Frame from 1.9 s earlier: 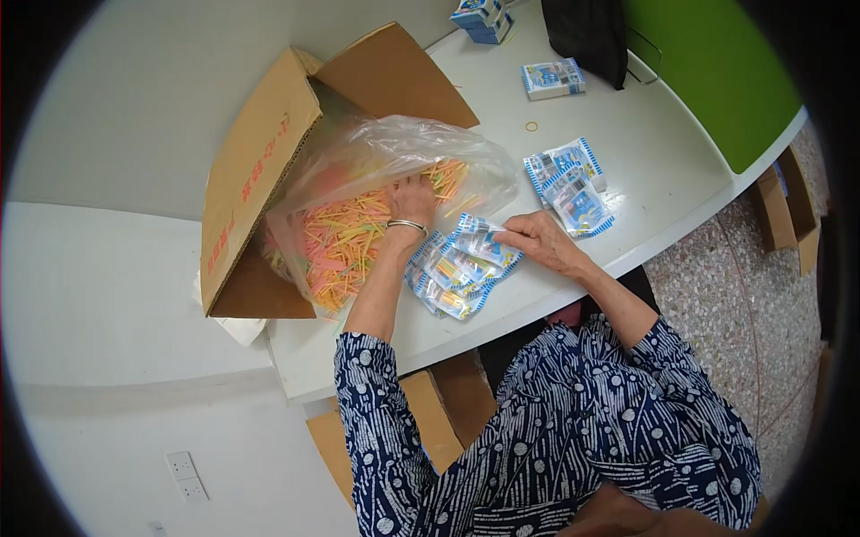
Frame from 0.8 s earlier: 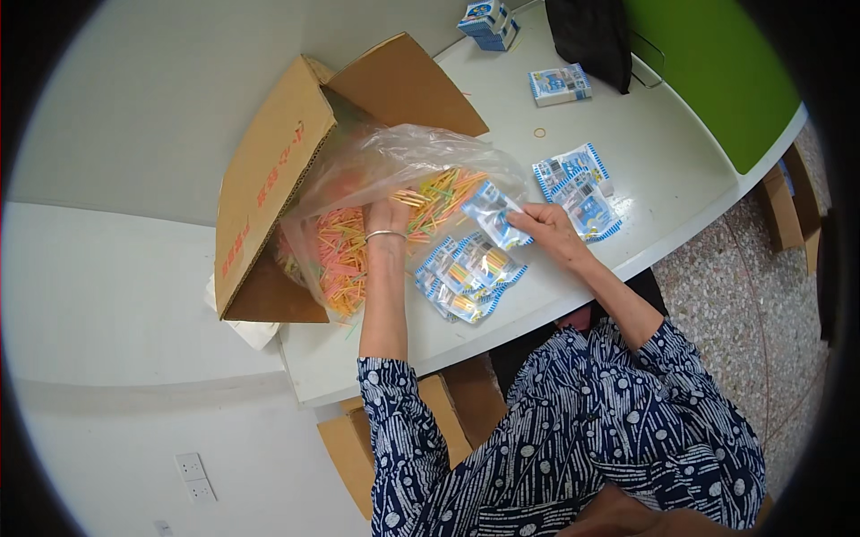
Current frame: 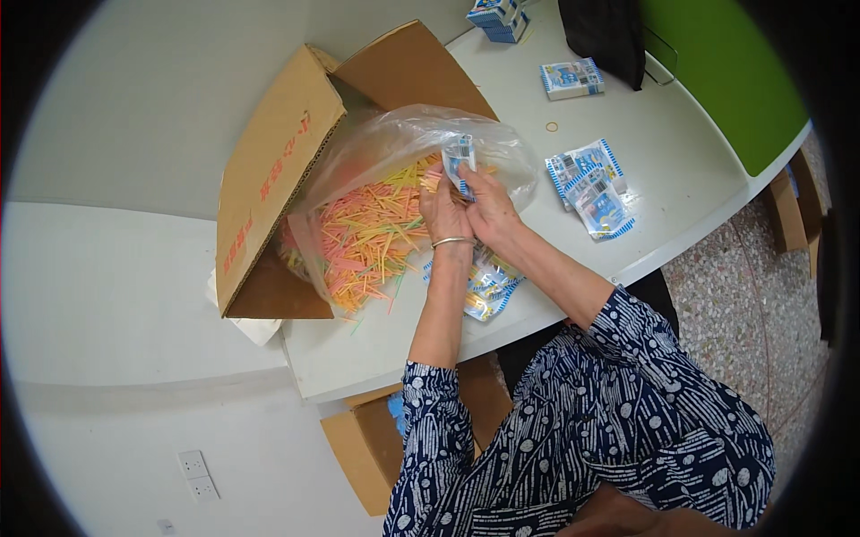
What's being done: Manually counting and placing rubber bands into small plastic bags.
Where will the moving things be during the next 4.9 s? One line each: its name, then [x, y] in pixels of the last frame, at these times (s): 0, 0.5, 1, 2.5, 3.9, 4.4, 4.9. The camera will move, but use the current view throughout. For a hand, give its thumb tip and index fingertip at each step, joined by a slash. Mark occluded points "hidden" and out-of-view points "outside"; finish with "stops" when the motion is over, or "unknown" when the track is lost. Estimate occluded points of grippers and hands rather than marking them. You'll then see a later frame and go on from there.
small blue and white plastic bag: [460, 164] [465, 193] [492, 229] [539, 209] [513, 236] [513, 241] [514, 261]
bunch of thin colorful sticks: [433, 184] [419, 191] [436, 204] [531, 203] [514, 240] [522, 252] [522, 267]
left hand: [446, 171]/[440, 164] [394, 173]/[404, 166] [412, 182]/[436, 182] [465, 174]/[465, 168] [465, 205]/[473, 204] [496, 226]/[498, 217] [511, 242]/[499, 216]
right hand: [460, 165]/[451, 162] [477, 196]/[468, 196] [506, 232]/[497, 234] [555, 211]/[545, 214] [530, 234]/[517, 235] [528, 237]/[513, 239] [522, 259]/[523, 263]

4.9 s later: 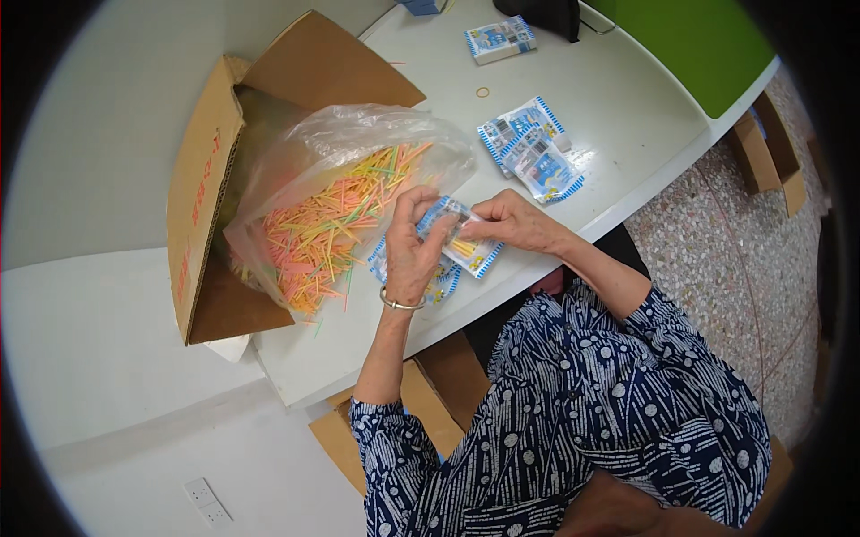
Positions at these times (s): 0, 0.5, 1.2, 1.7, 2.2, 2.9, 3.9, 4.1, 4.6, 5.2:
small blue and white plastic bag: [544, 166] [544, 166] [537, 160] [505, 150] [481, 193] [466, 205] [468, 199] [459, 195] [405, 159] [404, 166]
left hand: [451, 220]/[434, 194] [440, 215]/[424, 195] [477, 200]/[460, 170] [479, 163]/[476, 146] [456, 191]/[455, 180] [361, 177]/[359, 155] [357, 164]/[359, 163] [350, 154]/[362, 153] [367, 153]/[379, 140] [388, 154]/[387, 148]
right hand: [465, 235]/[469, 239] [478, 227]/[487, 206] [565, 157]/[567, 141] [527, 151]/[522, 134] [487, 182]/[492, 181] [481, 199]/[504, 198] [482, 196]/[500, 207] [472, 193]/[484, 208] [406, 151]/[398, 153] [405, 153]/[396, 156]

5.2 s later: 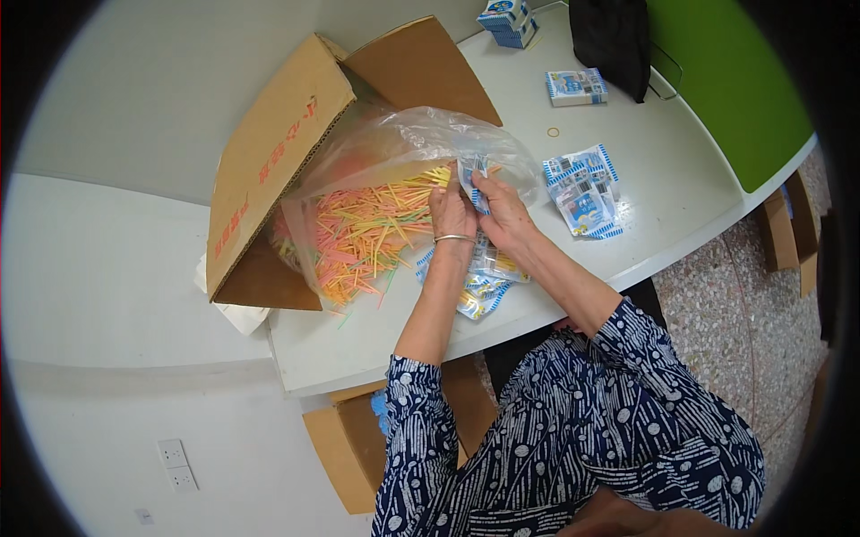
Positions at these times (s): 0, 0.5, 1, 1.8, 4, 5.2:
small blue and white plastic bag: [474, 183] [483, 186] [510, 197] [519, 208] [524, 225] [528, 253]
bunch of thin colorful sticks: [442, 179] [421, 174] [425, 177] [431, 184] [512, 236] hidden
left hand: [458, 169]/[458, 163] [426, 164]/[432, 162] [425, 166]/[430, 162] [410, 166]/[421, 159] [485, 212]/[484, 193] [546, 206]/[535, 182]
right hand: [475, 171]/[466, 172] [490, 176]/[482, 180] [511, 204]/[508, 213] [516, 212]/[518, 228] [515, 226]/[502, 222] [582, 216]/[588, 183]

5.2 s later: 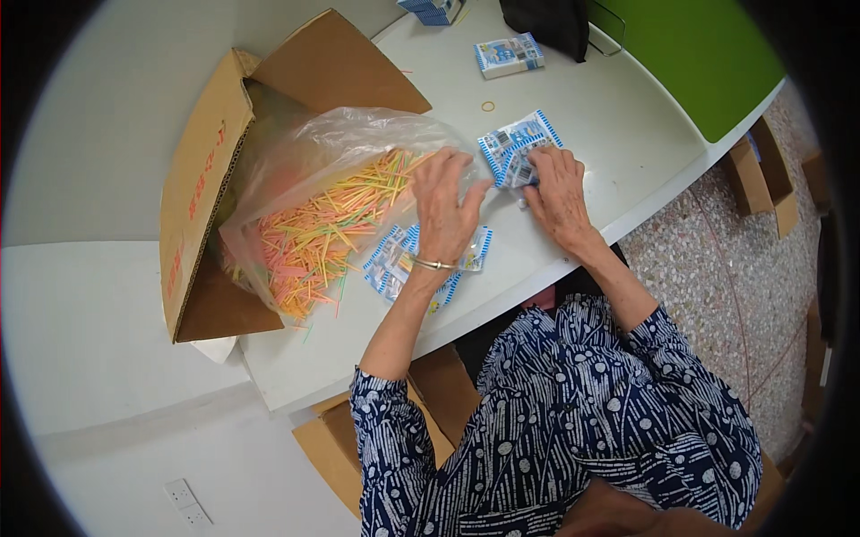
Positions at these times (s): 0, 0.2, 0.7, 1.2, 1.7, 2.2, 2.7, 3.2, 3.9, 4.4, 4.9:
small blue and white plastic bag: [529, 172] [515, 170] [493, 189] [500, 156] [475, 219] [455, 227] [464, 209] [465, 211] [459, 200] stops
left hand: [486, 186]/[471, 163] [496, 184]/[487, 170] [468, 191]/[463, 192] [459, 183]/[445, 175] [446, 209]/[443, 205] [425, 217]/[425, 211] [363, 184]/[361, 165] [365, 178]/[362, 169] [349, 188]/[346, 180] [347, 165]/[362, 161] [367, 165]/[372, 162]
right hand: [529, 189]/[530, 154] [524, 191]/[522, 157] [506, 180]/[507, 173] [520, 158]/[518, 145] [482, 213]/[485, 210] [467, 218]/[487, 221] [478, 205]/[496, 215] [478, 206]/[496, 218] [474, 199]/[482, 212] stops

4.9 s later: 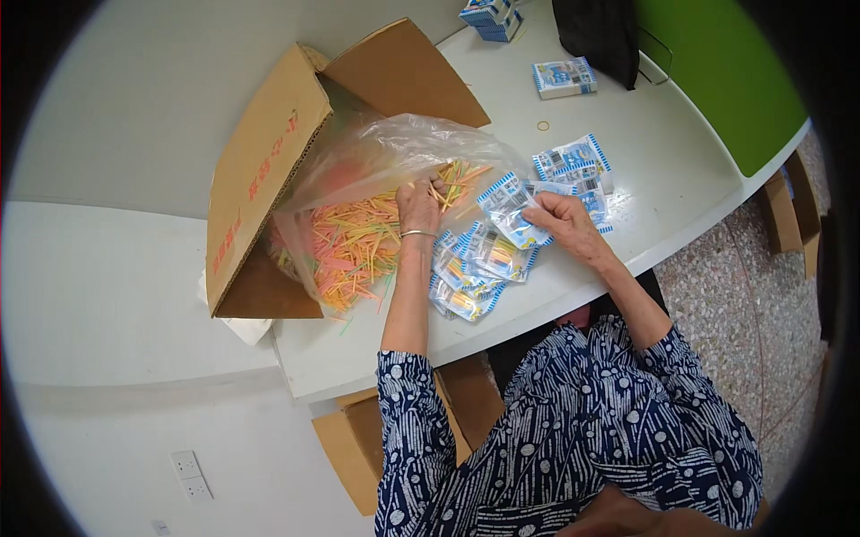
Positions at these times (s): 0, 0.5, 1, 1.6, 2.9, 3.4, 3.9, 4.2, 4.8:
small blue and white plastic bag: [513, 211] [513, 212] [509, 216] [510, 226] [513, 245] [511, 247] [510, 241] [515, 230] [520, 227]
bunch of thin colorful sticks: [431, 191] [427, 188] [431, 188] [444, 194] [451, 211] [446, 225] [423, 203] [427, 194] [432, 179]
left hand: [424, 170]/[429, 168] [441, 173]/[431, 163] [414, 165]/[420, 165] [419, 167]/[439, 165] [445, 193]/[466, 197] [446, 211]/[463, 211] [403, 180]/[420, 180] [400, 172]/[397, 166] [432, 167]/[432, 164]
right hand: [527, 212]/[528, 222] [527, 214]/[526, 224] [520, 214]/[524, 224] [519, 225]/[522, 236] [526, 249]/[526, 252] [526, 252]/[531, 248] [524, 243]/[538, 244] [527, 235]/[541, 238] [531, 230]/[544, 237]

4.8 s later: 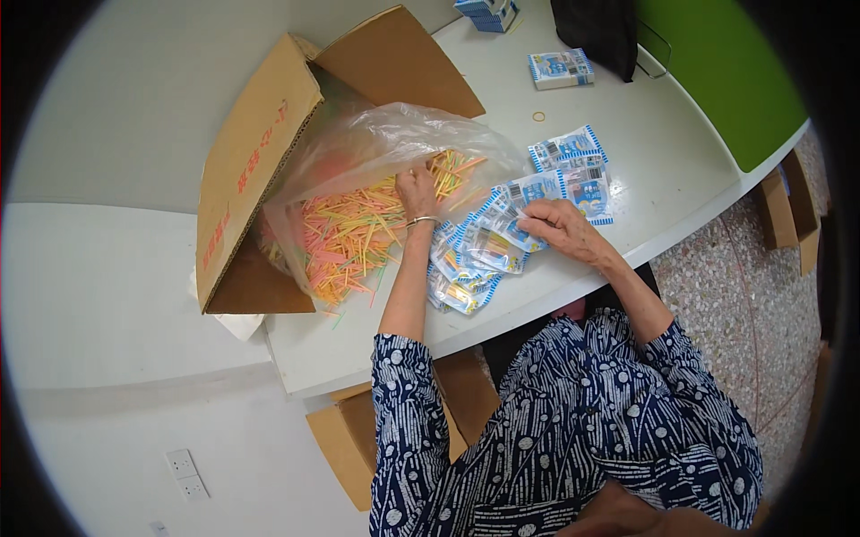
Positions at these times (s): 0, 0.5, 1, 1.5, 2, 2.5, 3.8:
small blue and white plastic bag: [512, 220] [501, 227] [505, 230] [500, 236] [506, 257] [511, 256] [511, 265]
bunch of thin colorful sticks: [421, 173] [424, 193] [446, 216] [442, 230] [453, 226] [460, 243] [466, 279]
left hand: [420, 160]/[420, 158] [400, 169]/[415, 167] [424, 197]/[448, 197] [422, 216]/[445, 210] [456, 207]/[470, 208] [466, 230]/[474, 229] [473, 276]/[473, 263]
right hand: [523, 223]/[536, 230] [513, 230]/[522, 235] [518, 236]/[522, 237] [514, 240]/[513, 233] [518, 254]/[515, 248] [519, 253]/[513, 248] [517, 260]/[510, 256]

